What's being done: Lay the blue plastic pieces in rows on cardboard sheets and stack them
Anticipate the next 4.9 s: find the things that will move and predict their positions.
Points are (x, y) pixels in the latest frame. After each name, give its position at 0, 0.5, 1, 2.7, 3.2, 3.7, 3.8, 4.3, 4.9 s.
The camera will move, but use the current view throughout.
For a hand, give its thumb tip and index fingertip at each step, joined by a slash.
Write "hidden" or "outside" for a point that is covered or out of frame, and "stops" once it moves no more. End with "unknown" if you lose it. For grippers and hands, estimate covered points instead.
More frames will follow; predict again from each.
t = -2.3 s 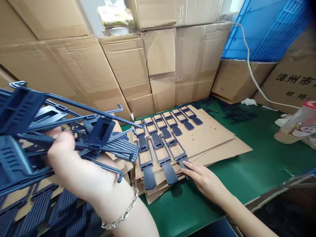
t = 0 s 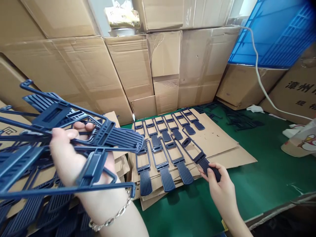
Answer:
bunch of blue plastic pieces: (77, 142) (127, 123) (146, 128) (144, 126) (139, 121) (165, 128) (171, 129) (209, 142) (179, 127)
blue plastic piece: hidden hidden hidden (237, 148) (213, 150) (208, 154) stops
blue plastic piece: hidden hidden hidden hidden hidden hidden hidden (212, 165) (226, 149)
left hand: (63, 127)/(77, 134) (132, 116)/(132, 117) (150, 122)/(149, 124) (145, 119)/(147, 124) (139, 116)/(141, 124) unknown
right hand: (207, 168)/(208, 166) (200, 176)/(203, 164) (201, 175)/(211, 157) (256, 161)/(257, 155) (222, 161)/(227, 155) (216, 169)/(233, 157) (227, 166)/(247, 156) (222, 167)/(218, 163) (237, 163)/(233, 155)

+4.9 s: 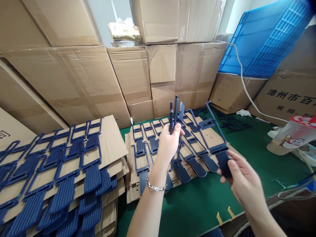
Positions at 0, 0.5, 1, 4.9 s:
bunch of blue plastic pieces: (176, 128) (135, 125) (148, 123) hidden
blue plastic piece: (218, 147) (220, 152) (213, 146) (233, 160)
left hand: (179, 122)/(181, 134) (136, 119)/(140, 131) (149, 117)/(152, 131) (140, 213)/(138, 204)
right hand: (227, 159)/(225, 153) (231, 158)/(227, 155) (221, 151)/(219, 149) (225, 145)/(230, 147)

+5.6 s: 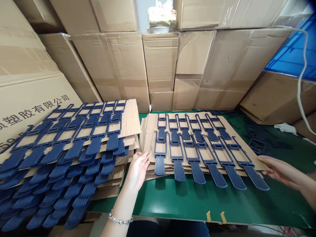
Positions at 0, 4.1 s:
blue plastic piece: (194, 162) (55, 146)
blue plastic piece: (211, 163) (88, 140)
blue plastic piece: (228, 164) (85, 139)
blue plastic piece: (245, 165) (100, 133)
cardboard sheet: (198, 142) (69, 128)
left hand: (145, 156)/(141, 154) outside
right hand: (255, 161)/(254, 158) (129, 125)/(130, 124)

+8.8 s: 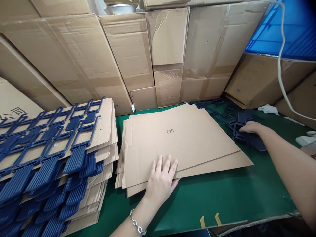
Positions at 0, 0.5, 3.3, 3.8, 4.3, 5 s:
bunch of blue plastic pieces: hidden (236, 103) (167, 144) (167, 146) (167, 150) (160, 146)
small bunch of blue plastic pieces: hidden (205, 107) hidden hidden (251, 104) (191, 142)
left hand: (176, 177)/(178, 161) (179, 175)/(175, 157) (165, 146)/(165, 149) (165, 145)/(165, 148) (165, 143)/(167, 144) (160, 141)/(166, 141)

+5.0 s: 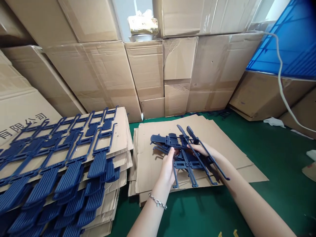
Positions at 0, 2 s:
bunch of blue plastic pieces: (174, 153) (214, 144)
small bunch of blue plastic pieces: (201, 151) (233, 146)
left hand: (175, 148)/(179, 148) (161, 152)/(159, 155)
right hand: (187, 146)/(191, 148) (214, 138)/(215, 145)

